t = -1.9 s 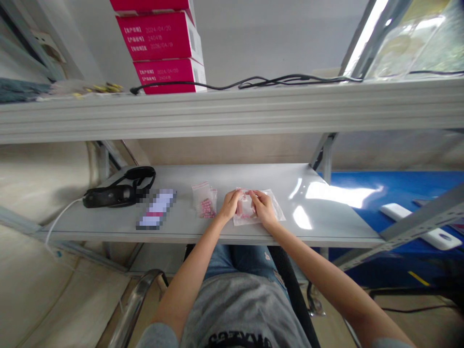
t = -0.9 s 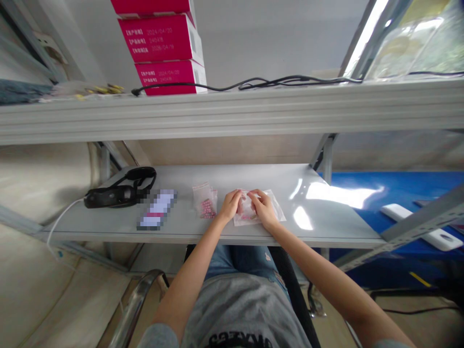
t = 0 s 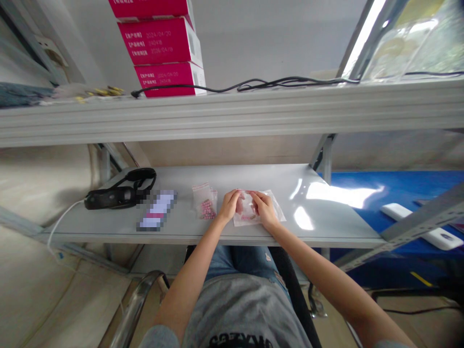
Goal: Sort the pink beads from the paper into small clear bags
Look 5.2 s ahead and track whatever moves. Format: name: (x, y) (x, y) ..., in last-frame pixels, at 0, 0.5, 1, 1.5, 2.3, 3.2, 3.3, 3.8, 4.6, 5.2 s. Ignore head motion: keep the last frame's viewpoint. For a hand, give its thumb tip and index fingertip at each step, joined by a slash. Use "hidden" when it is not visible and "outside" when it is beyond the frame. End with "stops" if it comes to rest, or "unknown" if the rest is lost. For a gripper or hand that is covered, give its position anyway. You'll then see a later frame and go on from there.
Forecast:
small clear zip bag: (245, 205) (194, 184) (205, 194) (204, 198) stops
left hand: (239, 190)/(242, 199) (186, 177)/(192, 181) (197, 183)/(198, 190) (187, 186)/(189, 191) (197, 190)/(195, 193) (197, 191)/(195, 193) (196, 191)/(195, 193) (169, 211)/(157, 196) (171, 204)/(158, 195) (188, 182)/(187, 182)
right hand: (252, 192)/(248, 200) (257, 189)/(246, 192) (256, 189)/(246, 195) (265, 184)/(255, 190) (278, 180)/(270, 189) stops

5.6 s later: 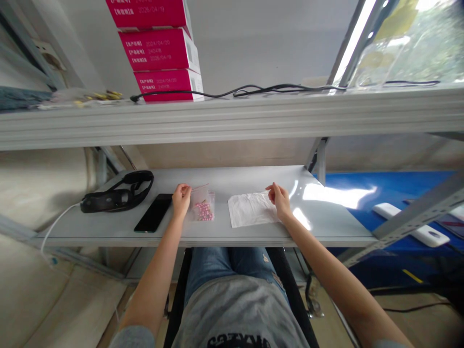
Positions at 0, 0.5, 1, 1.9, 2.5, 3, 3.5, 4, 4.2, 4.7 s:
right hand: (274, 182)/(267, 191) (274, 183)/(267, 191) (274, 182)/(267, 191) (253, 212)/(244, 207) (265, 191)/(260, 190) (283, 184)/(280, 186) (283, 179)/(285, 194) stops

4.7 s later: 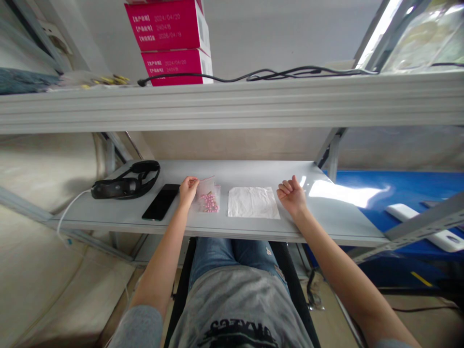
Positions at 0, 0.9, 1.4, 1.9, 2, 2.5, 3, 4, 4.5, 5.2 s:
right hand: (294, 175)/(295, 190) (291, 176)/(294, 190) (291, 176)/(295, 189) (279, 188)/(290, 180) (279, 188)/(290, 180) (287, 176)/(290, 179) (291, 175)/(291, 181) (279, 187)/(288, 177) stops

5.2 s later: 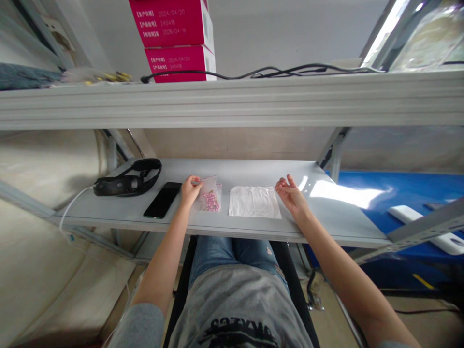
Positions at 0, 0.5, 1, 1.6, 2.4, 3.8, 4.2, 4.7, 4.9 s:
small clear zip bag: (209, 191) (209, 191) (209, 191) (209, 191) (209, 191) (209, 191) (207, 191) (203, 183) (229, 191)
left hand: (201, 183)/(199, 181) (201, 183)/(200, 181) (201, 183)/(199, 181) (201, 183)/(200, 181) (201, 183)/(199, 181) (203, 181)/(199, 180) (200, 184)/(199, 180) (197, 178)/(191, 169) (223, 181)/(221, 170)
right hand: (280, 189)/(289, 176) (281, 189)/(289, 177) (282, 187)/(290, 177) (281, 188)/(290, 177) (280, 190)/(289, 177) (286, 179)/(288, 182) (284, 180)/(279, 173) (273, 183)/(266, 178) (263, 188)/(254, 186)

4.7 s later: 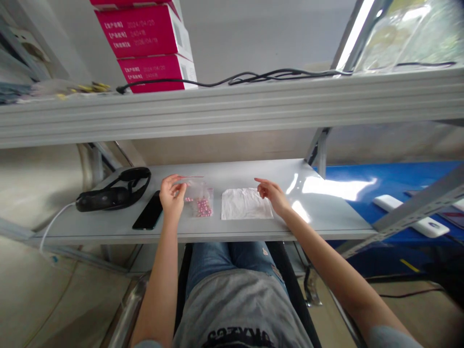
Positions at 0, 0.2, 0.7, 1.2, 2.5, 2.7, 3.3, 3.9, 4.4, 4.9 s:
small clear zip bag: (192, 189) (218, 197) (235, 196) (243, 196) (241, 198) (243, 197) (241, 200) (244, 192) (244, 195) (234, 196)
bunch of pink beads: (188, 200) hidden hidden hidden (232, 203) (235, 207) (234, 210) (250, 194) (252, 203) hidden
left hand: (186, 185)/(179, 177) (212, 187)/(209, 175) (237, 189)/(236, 185) (246, 193)/(246, 201) (232, 195)/(229, 190) (232, 195)/(235, 196) (230, 196)/(229, 197) (236, 199)/(233, 193) (246, 205)/(242, 190) (239, 196)/(241, 190)
right hand: (262, 184)/(255, 180) (252, 190)/(244, 189) (246, 195)/(244, 200) (248, 196)/(247, 202) (255, 191)/(252, 193) (255, 188)/(253, 190) (249, 192)/(246, 198) (254, 187)/(251, 191) (252, 189)/(253, 198) (248, 191)/(254, 202)

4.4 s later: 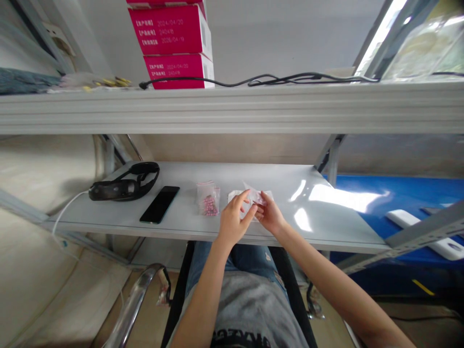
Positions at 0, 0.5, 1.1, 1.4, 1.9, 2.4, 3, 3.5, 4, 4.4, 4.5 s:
small clear zip bag: (252, 197) (243, 197) (235, 186) (236, 183) stops
small clear zip bag: (207, 196) (207, 196) (207, 196) (207, 196) (207, 196) (207, 196) (207, 196) (207, 195) (216, 186) (242, 190) (243, 190)
left hand: (255, 207)/(251, 192) (248, 198)/(250, 192) (243, 184)/(238, 171) (249, 185)/(241, 177) (245, 188)/(240, 188) (231, 187)/(228, 181) (207, 201)/(206, 200) (210, 198)/(209, 200) (205, 183)/(206, 184) (228, 179)/(229, 181) (227, 178)/(230, 180)
right hand: (260, 191)/(260, 201) (256, 193)/(261, 205) (245, 193)/(249, 201) (244, 198)/(245, 200) (244, 200)/(245, 200) (244, 198)/(246, 199) (244, 197)/(246, 198) (243, 198)/(245, 199) (254, 186)/(252, 184) (254, 189)/(251, 194) (255, 188)/(252, 195)

